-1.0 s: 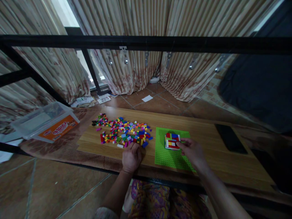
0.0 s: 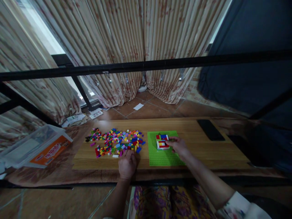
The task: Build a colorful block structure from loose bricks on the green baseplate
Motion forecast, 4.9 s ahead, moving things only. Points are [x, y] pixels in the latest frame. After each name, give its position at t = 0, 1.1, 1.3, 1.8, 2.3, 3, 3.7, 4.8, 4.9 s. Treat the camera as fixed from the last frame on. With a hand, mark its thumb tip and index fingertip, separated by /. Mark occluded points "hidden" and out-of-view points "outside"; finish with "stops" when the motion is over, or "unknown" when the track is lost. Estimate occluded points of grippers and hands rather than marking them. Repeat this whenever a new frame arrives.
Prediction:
yellow brick: hidden hidden hidden hidden [151, 148] [171, 143] stops
right hand: [166, 141]/[168, 139] [144, 155]/[141, 154] [138, 153]/[135, 147] [138, 150]/[134, 148] [153, 148]/[151, 153] [169, 143]/[173, 150] [167, 144]/[170, 147] [166, 152]/[167, 158] [157, 161]/[159, 170]

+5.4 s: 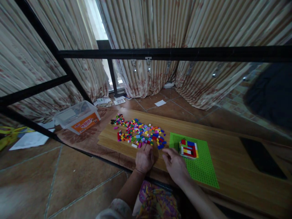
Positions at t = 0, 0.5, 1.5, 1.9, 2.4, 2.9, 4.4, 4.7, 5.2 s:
dark blue brick: [161, 147] [159, 148] [181, 156] [158, 149] stops
red brick: hidden hidden hidden hidden [154, 139] [174, 145] [194, 148] [190, 145] [190, 145]
right hand: [165, 154]/[161, 151] [160, 150]/[158, 148] [182, 159]/[181, 154] [160, 151]/[158, 147] [155, 140]/[153, 139] [175, 146]/[173, 141] [195, 150]/[192, 147] [192, 147]/[189, 144] [193, 146]/[190, 145]

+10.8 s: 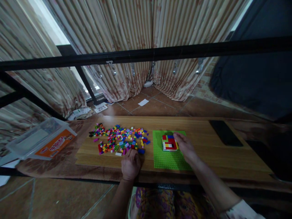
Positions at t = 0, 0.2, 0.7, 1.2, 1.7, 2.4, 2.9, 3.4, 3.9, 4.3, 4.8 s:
red brick: [176, 141] [175, 139] [173, 141] [171, 140] [171, 140] [153, 141] [137, 138] hidden hidden hidden hidden
left hand: [135, 155]/[138, 157] [134, 155]/[138, 157] [134, 155]/[138, 157] [135, 155]/[138, 157] [136, 156]/[139, 158] [137, 157]/[139, 158] [139, 157]/[140, 158] [140, 159]/[140, 158] [136, 158]/[139, 158] stops
right hand: [174, 134]/[173, 133] [176, 134]/[174, 134] [172, 136]/[171, 134] [173, 141]/[173, 136] [171, 142]/[170, 140] [154, 142]/[154, 141] [137, 140]/[136, 139] [128, 133]/[127, 134] [115, 127]/[116, 127] [117, 132]/[117, 131] [138, 140]/[135, 139]

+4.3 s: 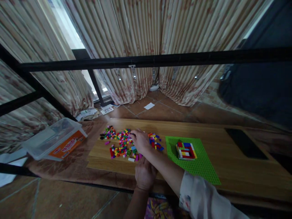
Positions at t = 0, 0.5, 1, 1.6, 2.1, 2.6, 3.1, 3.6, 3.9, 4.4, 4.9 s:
light blue brick: hidden [140, 151] [138, 148] [136, 145] [167, 148] [178, 149] [130, 148] hidden hidden hidden hidden
lime green brick: hidden hidden hidden hidden hidden hidden hidden [130, 151] [161, 155] [198, 153] [192, 148]
right hand: [131, 135]/[130, 135] [152, 146]/[148, 144] [134, 148]/[132, 147] [134, 146]/[134, 146] [168, 152]/[166, 146] [179, 151]/[177, 146] [132, 153]/[130, 150] [128, 154]/[126, 150] [164, 155]/[159, 152] [198, 156]/[195, 149] [194, 151]/[191, 146]

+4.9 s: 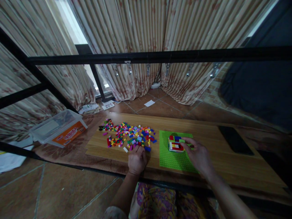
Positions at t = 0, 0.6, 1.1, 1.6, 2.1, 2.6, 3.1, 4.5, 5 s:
lime green brick: [182, 141] [177, 138] [177, 137] [176, 138] [176, 139] stops
left hand: [142, 151]/[144, 154] [142, 151]/[144, 153] [142, 151]/[144, 154] [141, 151]/[144, 153] [142, 151]/[144, 154] [142, 151]/[144, 153] [141, 151]/[144, 154] [143, 151]/[146, 150] [149, 151]/[148, 147]
right hand: [182, 143]/[181, 139] [179, 141]/[178, 138] [180, 141]/[179, 136] [178, 141]/[174, 142] [179, 141]/[177, 141] [178, 141]/[176, 142] [182, 135]/[181, 134] [214, 158]/[211, 156] [215, 155]/[212, 154]

